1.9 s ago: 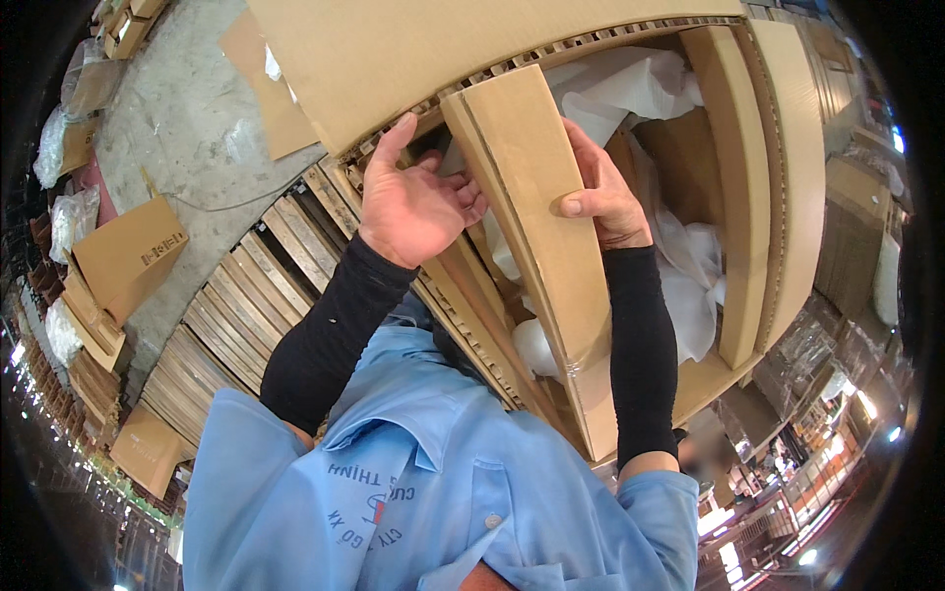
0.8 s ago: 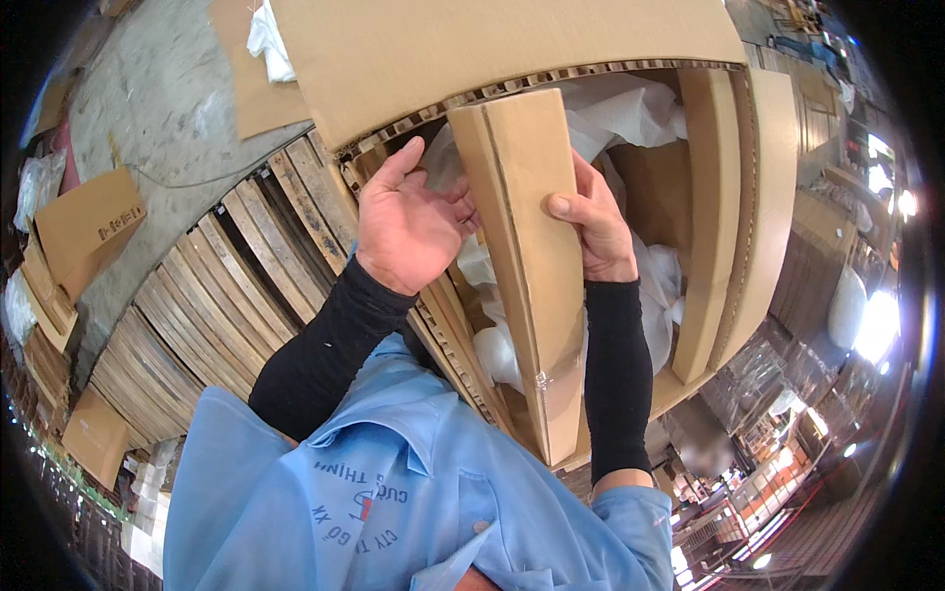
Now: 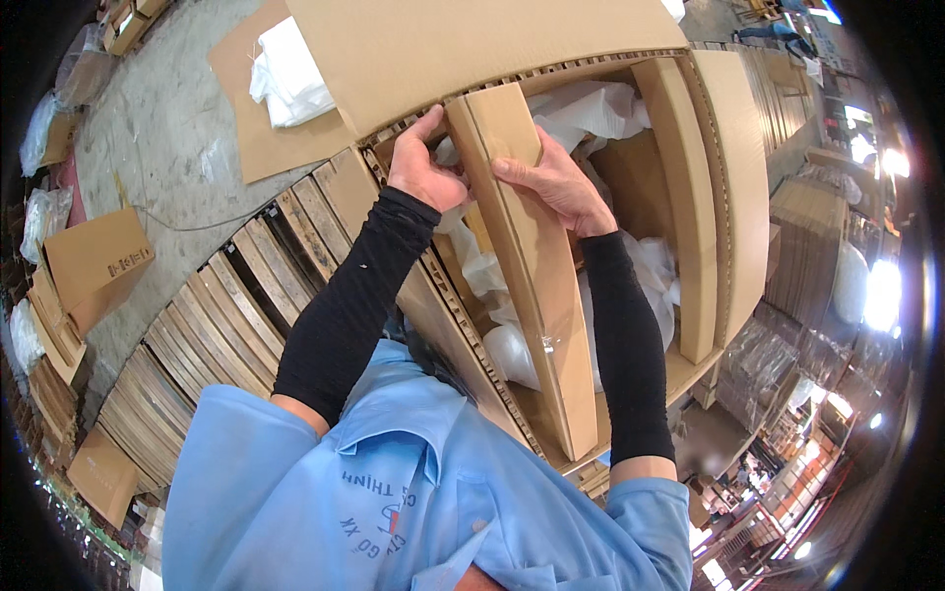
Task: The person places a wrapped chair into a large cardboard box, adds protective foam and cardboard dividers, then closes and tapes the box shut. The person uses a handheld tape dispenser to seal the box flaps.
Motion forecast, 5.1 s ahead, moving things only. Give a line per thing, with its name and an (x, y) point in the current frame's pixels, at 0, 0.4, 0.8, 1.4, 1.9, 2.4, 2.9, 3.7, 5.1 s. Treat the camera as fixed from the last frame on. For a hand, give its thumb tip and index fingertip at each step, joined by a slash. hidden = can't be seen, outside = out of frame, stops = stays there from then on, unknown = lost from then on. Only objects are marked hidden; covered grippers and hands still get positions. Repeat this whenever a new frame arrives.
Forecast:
long folded cardboard brace: (534, 266) (535, 260) (529, 264) (528, 267) (541, 273) (544, 306) (540, 318) (529, 325) (551, 247)
left hand: (435, 102)/(459, 125) (464, 112)/(473, 121) (485, 123)/(474, 130) (481, 119)/(470, 126) (471, 127)/(465, 134) (530, 155)/(537, 110) (498, 152)/(472, 141) (512, 149)/(502, 130) (339, 445)/(342, 451)
right hand: (496, 163)/(497, 127) (491, 162)/(498, 123) (476, 166)/(491, 123) (480, 189)/(499, 141) (469, 210)/(484, 152) (523, 377)/(557, 342) (523, 435)/(551, 407) (543, 381)/(578, 362) (423, 152)/(483, 100)

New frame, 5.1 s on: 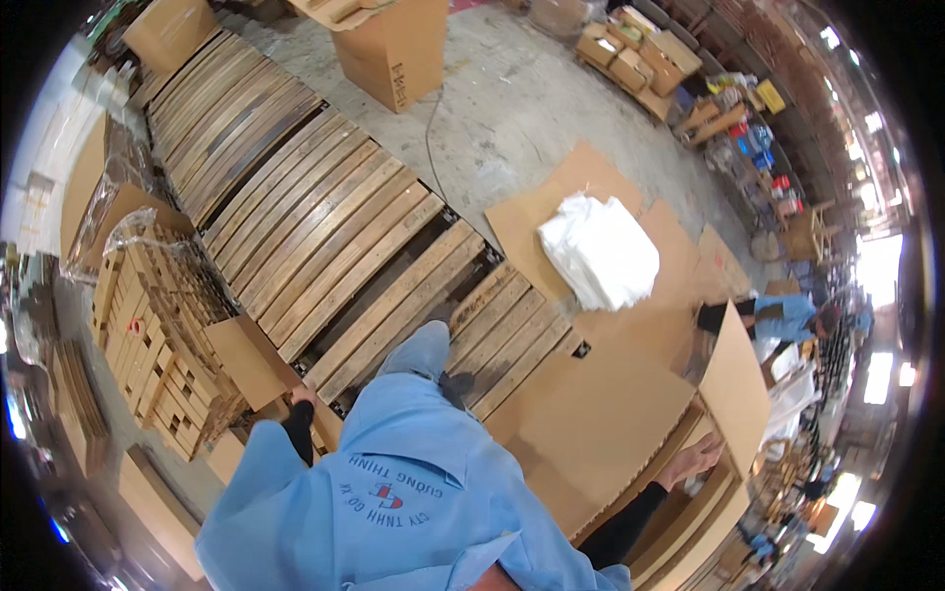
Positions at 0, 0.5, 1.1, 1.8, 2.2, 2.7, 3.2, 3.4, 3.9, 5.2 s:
small white desiccant packets: hidden hidden hidden hidden hidden (426, 4) outside (377, 8) (355, 9) (346, 15)
left hand: (310, 376)/(297, 377) (307, 301)/(302, 308) (286, 256)/(286, 262) (251, 119)/(245, 128) (236, 94)/(233, 98) (243, 86)/(236, 89) (307, 42)/(310, 46) (368, 19)/(367, 24) (367, 12)/(364, 14) (349, 10)/(353, 7)
right hand: (713, 435)/(725, 443) (471, 283)/(482, 272) (420, 172)/(435, 174) (377, 69)/(388, 76) (397, 5)/(405, 6) (416, 6)/(419, 9) outside (381, 5)/(383, 8) (351, 8)/(355, 11) (338, 15)/(342, 17)

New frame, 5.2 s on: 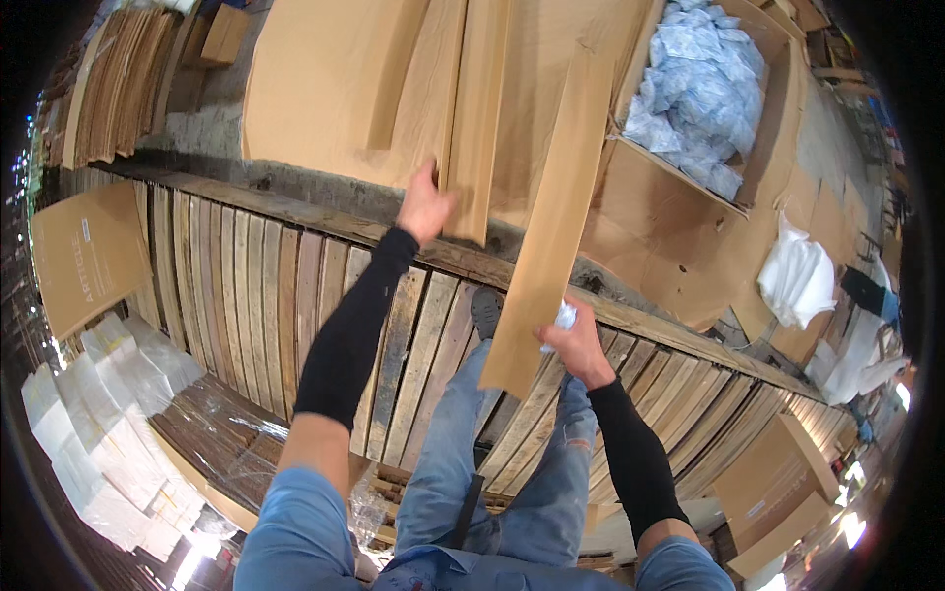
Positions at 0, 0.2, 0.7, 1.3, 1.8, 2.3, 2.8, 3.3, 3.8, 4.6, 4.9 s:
small white desiccant packets: (563, 321) (559, 354) (543, 347) (681, 448) (654, 519) (666, 533) (715, 532) (727, 523) (776, 532) (789, 481) (789, 481)
bundle of cardboard edge protectors: (472, 103) (475, 153) (585, 213) hidden outside outside (804, 564) (851, 508) hidden (832, 518) (814, 524)
left hand: (448, 191)/(439, 161) (463, 300)/(457, 266) (489, 449)/(487, 431) outside outside outside (779, 576)/(783, 570) (818, 520)/(822, 517) (838, 514)/(848, 501) (829, 520)/(833, 514) (819, 519)/(815, 517)
right hand: (535, 330)/(531, 305) (543, 378)/(536, 343) (553, 454)/(567, 395) outside outside outside outside (751, 568)/(754, 563) (787, 561)/(791, 557) (805, 540)/(804, 532) (819, 522)/(813, 519)

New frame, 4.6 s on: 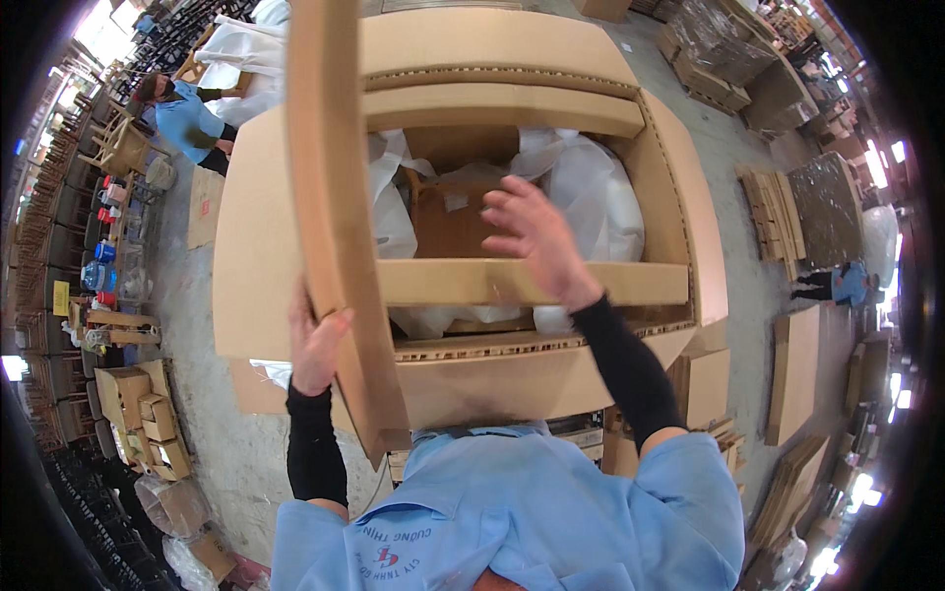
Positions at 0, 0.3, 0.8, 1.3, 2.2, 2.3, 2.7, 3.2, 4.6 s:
long folded cardboard brace: (505, 282) (505, 282) (505, 282) (505, 282) (524, 287) (525, 285) (528, 287) (532, 285) (524, 296)
bundle of cardboard edge protectors: (337, 236) (456, 202) (457, 214) (472, 194) stops
cardboard edge protector strip: hidden hidden (479, 202) (576, 213) (679, 202) (675, 198) (675, 200) (678, 195) (665, 216)
left hand: (344, 306)/(328, 262) (415, 225)/(431, 231) (425, 226)/(397, 217) (437, 216)/(405, 188) (586, 313)/(592, 283) stops
right hand: (515, 203)/(508, 185) (418, 222)/(453, 187) (429, 233)/(464, 200) (567, 225)/(561, 212) (670, 228)/(674, 203) (668, 223)/(670, 200) (670, 220)/(670, 198) (672, 215)/(673, 195) (662, 201)/(682, 172)

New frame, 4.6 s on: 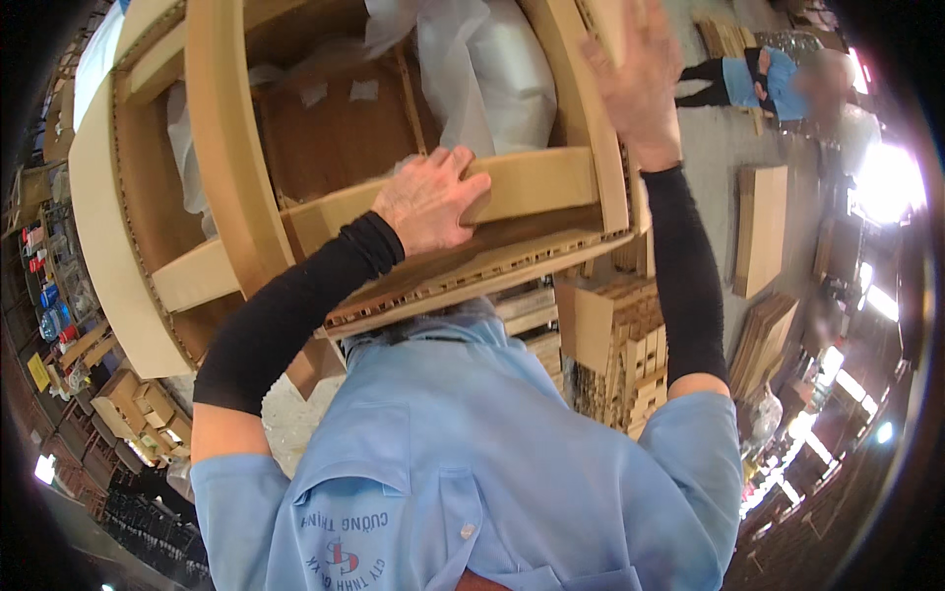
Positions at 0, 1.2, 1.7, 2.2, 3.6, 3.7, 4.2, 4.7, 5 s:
long folded cardboard brace: (384, 210) (309, 228) (262, 246) (250, 263) (274, 258) (291, 250) (284, 255) (272, 261) (255, 267)
bundle of cardboard edge protectors: (236, 163) (286, 126) (303, 91) stops
cardboard edge protector strip: (583, 81) (535, 48) stops
cardboard edge protector strip: hidden (318, 105) (430, 57) (172, 189) (157, 205) (163, 213) (137, 232) (167, 215) (164, 217)
left hand: (466, 227)/(474, 185) (303, 119)/(330, 104) (258, 256)/(239, 231) (139, 329)/(125, 306) (201, 276)/(180, 254) (198, 277)/(179, 256) (165, 294)/(160, 270) (200, 273)/(181, 256) (195, 270)/(177, 249)
right hand: (578, 57)/(615, 15) (278, 163)/(315, 102) (441, 112)/(451, 82) (177, 190)/(168, 175) (195, 258)/(194, 214) (234, 282)/(222, 231) (238, 289)/(225, 245) (235, 289)/(224, 247) (238, 278)/(231, 242)

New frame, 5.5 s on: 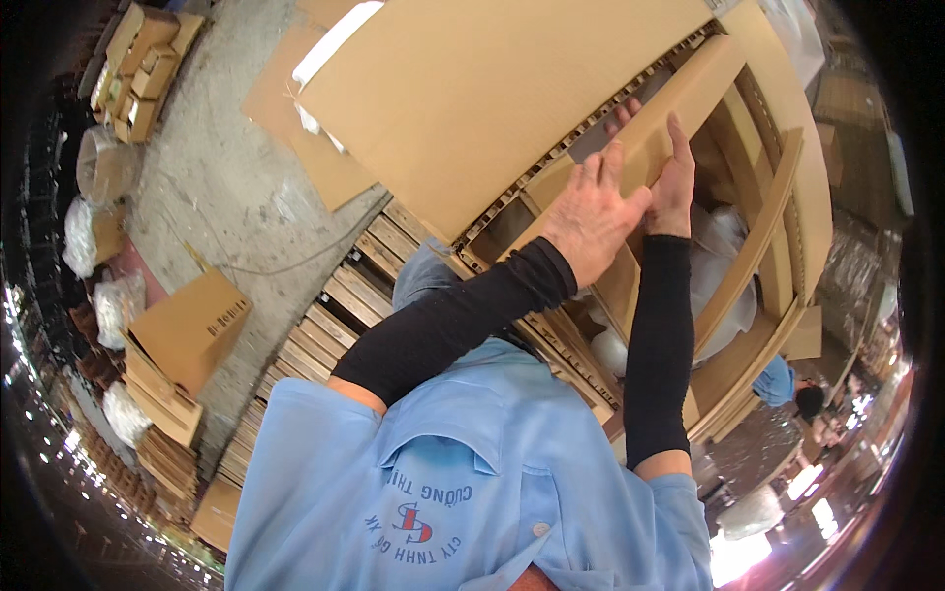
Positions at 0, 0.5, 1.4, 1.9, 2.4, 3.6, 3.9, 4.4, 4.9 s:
long folded cardboard brace: (613, 281) (614, 278) (636, 307) (632, 310) (619, 297) (614, 281) (607, 293) (587, 285) (584, 277)
cardboard edge protector strip: (642, 140) (685, 214) (626, 178) (601, 170) (592, 164) (556, 138) (529, 137) (535, 140) (551, 132)
left hand: (614, 217)/(624, 198) (535, 189)/(552, 197) (590, 260)/(591, 248) (600, 239)/(603, 244) (544, 253)/(544, 232) (508, 227)/(520, 200) (484, 221)/(495, 198) (455, 221)/(482, 183) (468, 214)/(498, 183)
right hand: (673, 123)/(640, 107) (718, 138)/(685, 112) (664, 105)/(656, 102) (626, 144)/(608, 136) (565, 239)/(552, 186) (565, 239)/(555, 174) (558, 242)/(541, 174) (545, 244)/(525, 174) (566, 179)/(550, 128)

